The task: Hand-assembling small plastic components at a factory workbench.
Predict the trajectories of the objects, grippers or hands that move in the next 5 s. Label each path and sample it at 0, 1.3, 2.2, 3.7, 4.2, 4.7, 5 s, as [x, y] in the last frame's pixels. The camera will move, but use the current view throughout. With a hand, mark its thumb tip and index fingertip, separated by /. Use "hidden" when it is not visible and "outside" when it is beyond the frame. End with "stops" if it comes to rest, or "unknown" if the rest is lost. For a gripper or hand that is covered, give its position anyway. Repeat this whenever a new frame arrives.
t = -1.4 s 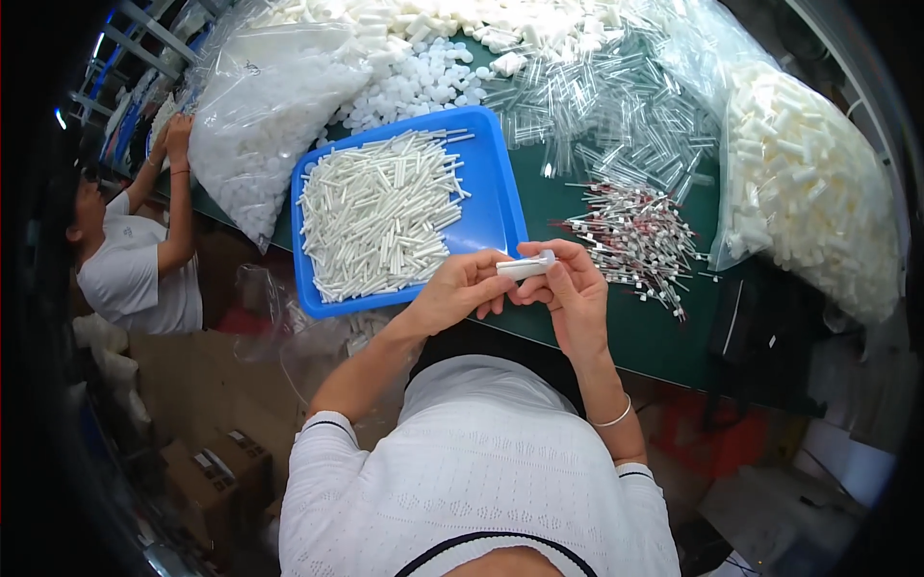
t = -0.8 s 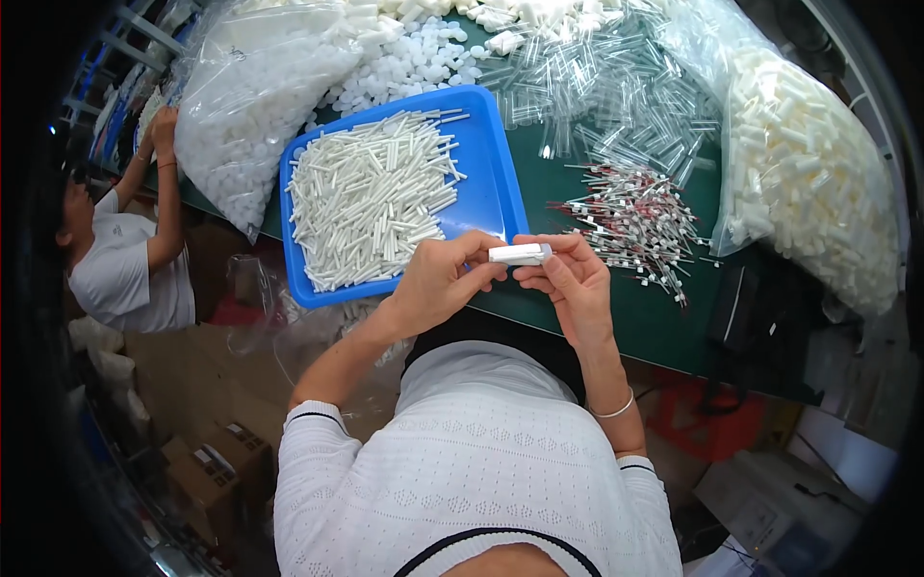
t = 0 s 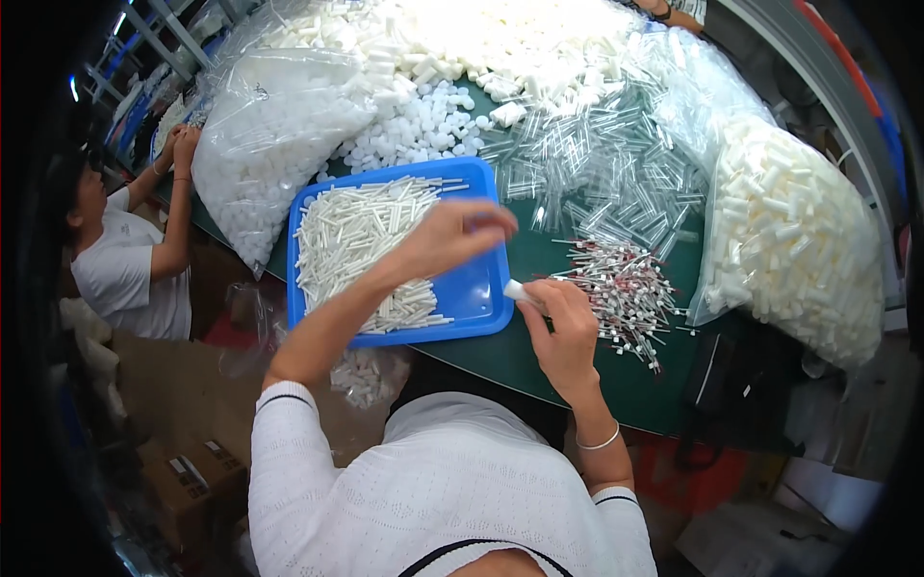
white cylinder assembly with cap: [520, 293] [512, 344] [488, 369] hidden hidden hidden hidden
clear plastic tube: hidden [488, 341] [483, 369] hidden hidden hidden hidden
red-tipped wire with white connector: hidden hidden hidden [629, 343] [571, 362] [565, 332] [554, 337]
left hand: [499, 230]/[509, 212] [485, 353]/[499, 332] [492, 384]/[485, 368] [380, 385]/[371, 368] [550, 363]/[556, 353] [472, 116]/[470, 112] [469, 117]/[462, 114]
right hand: [524, 306]/[531, 291] [515, 359]/[520, 330] [508, 377]/[505, 357] [634, 351]/[639, 344] [575, 368]/[580, 358] [566, 339]/[563, 328] [559, 341]/[553, 332]

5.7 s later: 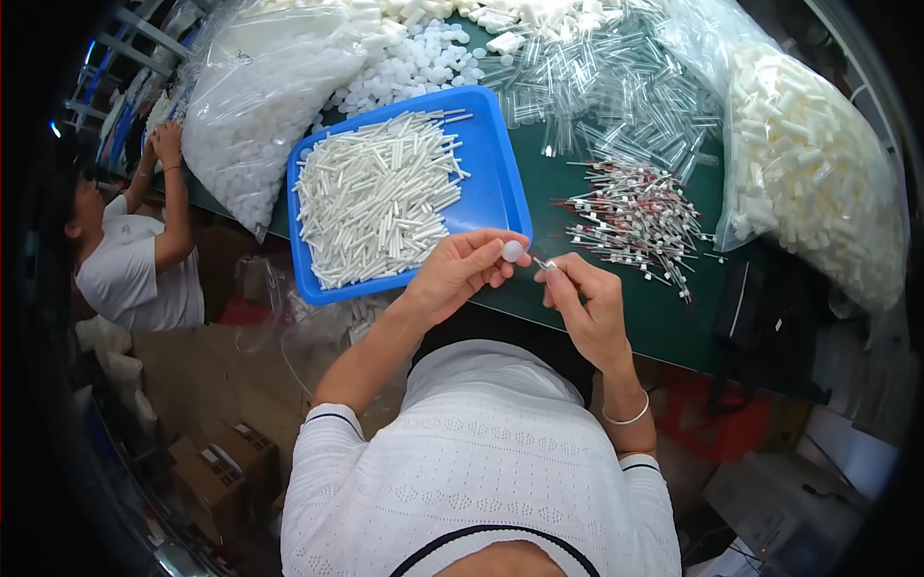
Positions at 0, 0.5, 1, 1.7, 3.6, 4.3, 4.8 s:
red-tipped wire with white connector: [546, 265] [548, 282] [551, 278] hidden [550, 234] hidden hidden
round translucent cap: [513, 251] [517, 252] [537, 270] [545, 268] [579, 228] [544, 244] [599, 218]
thin white sleeve: hidden hidden hidden hidden [512, 235] [522, 245] [570, 209]
left hand: [499, 244]/[522, 243] [504, 242]/[527, 238] [524, 264]/[539, 251] [535, 245]/[551, 224] [503, 250]/[514, 233] [506, 242]/[515, 233] [529, 100]/[536, 98]
right hand: [549, 273]/[543, 278] [552, 286]/[558, 294] [554, 285]/[556, 288] [551, 273]/[539, 263] [588, 236]/[581, 210] [536, 250]/[542, 253] [585, 222]/[596, 204]

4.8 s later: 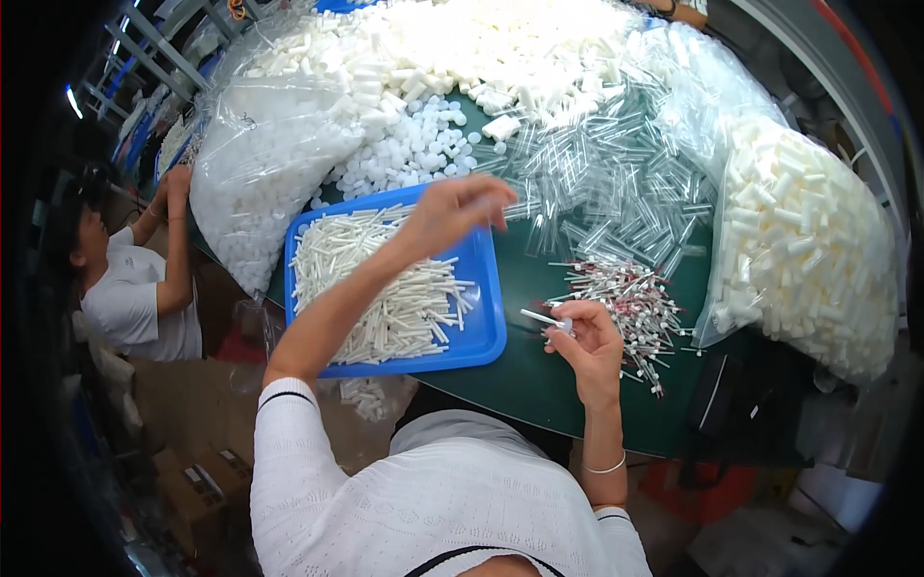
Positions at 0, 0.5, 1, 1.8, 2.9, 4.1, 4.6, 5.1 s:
round translucent cap: [566, 326] [574, 349] [521, 356] [542, 352] hidden [496, 408] [496, 419] hidden
thin white sleeve: [539, 317] [549, 349] hidden hidden hidden hidden hidden hidden
white foam cylinder: hidden [451, 135] [486, 352] [518, 338] [471, 371] [483, 407] [481, 420] [482, 430]
clear plastic tube: hidden hidden hidden [464, 122] hidden [481, 407] [480, 420] [482, 431]
left hand: [503, 205]/[513, 199] [435, 147]/[432, 137] [459, 352]/[466, 346] [467, 105]/[462, 107] [456, 365]/[466, 349] [487, 418]/[486, 400] [493, 428]/[485, 435] [470, 395]/[487, 446]
right hand: [552, 330]/[564, 312] [574, 356]/[572, 334] [532, 356]/[517, 339] [524, 356]/[533, 338] [484, 391]/[496, 385] [502, 417]/[499, 399] [496, 426]/[490, 410] [471, 452]/[499, 420]

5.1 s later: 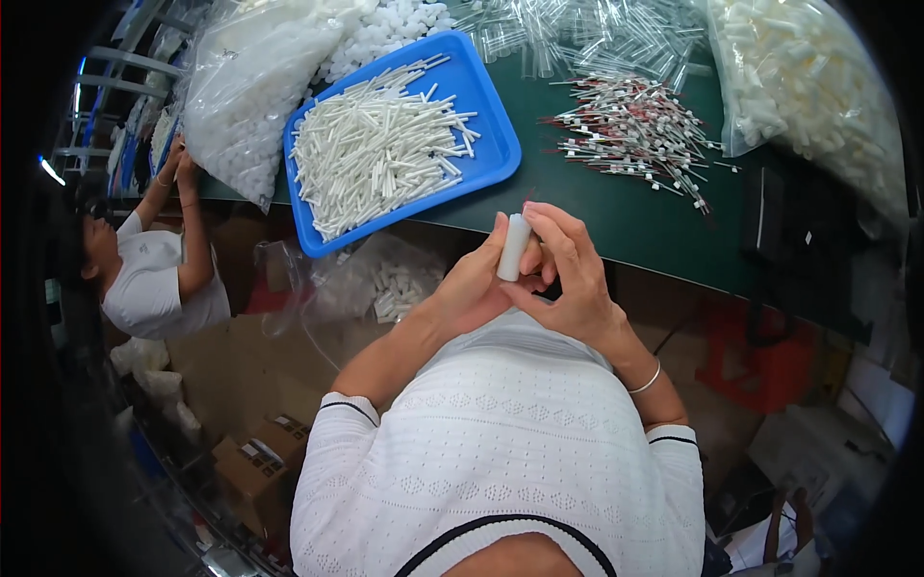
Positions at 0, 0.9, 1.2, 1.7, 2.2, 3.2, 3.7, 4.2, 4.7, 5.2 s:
red-tipped wire with white connector: hidden [695, 192] [585, 199] [594, 153] [561, 144] [560, 197] [548, 195] [541, 203] [535, 211] [546, 147]
round translucent cap: hidden hidden hidden hidden hidden [522, 172] [537, 190] [523, 192] [556, 196] [573, 139]
left hand: [493, 210]/[523, 267] [477, 268]/[484, 268] [569, 210]/[579, 244] [430, 57]/[431, 55] [394, 28]/[385, 29] [504, 165]/[528, 153] [527, 193]/[537, 169] [527, 205]/[527, 180] [438, 70]/[433, 68] [510, 178]/[519, 166]
right hand: [506, 286]/[528, 220] [705, 197]/[709, 187] [618, 213]/[612, 182] [590, 161]/[573, 156] [560, 153]/[533, 148] [568, 203]/[564, 211] [546, 200]/[548, 199] [531, 200]/[522, 191] [563, 194]/[550, 173] [585, 143]/[572, 123]

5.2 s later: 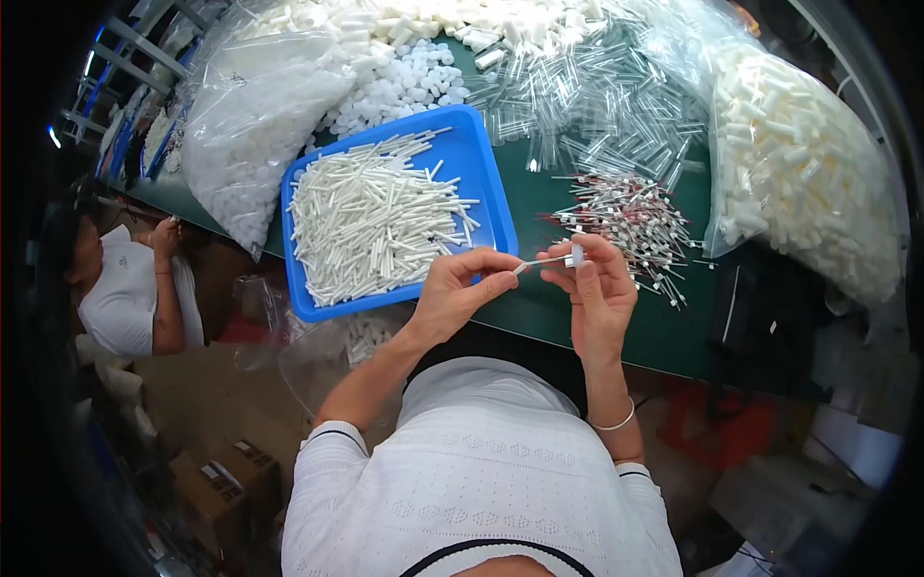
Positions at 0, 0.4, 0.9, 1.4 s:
round translucent cap: [576, 255] [544, 280] [582, 264] [581, 256]
thin white sleeve: [518, 270] [522, 277] [560, 256] [563, 251]
left hand: [510, 280]/[520, 268] [511, 281]/[517, 271] [501, 126]/[514, 119] [437, 41]/[432, 40]
right hand: [586, 262]/[576, 238] [551, 284]/[554, 269] [577, 272]/[582, 255] [579, 266]/[580, 247]

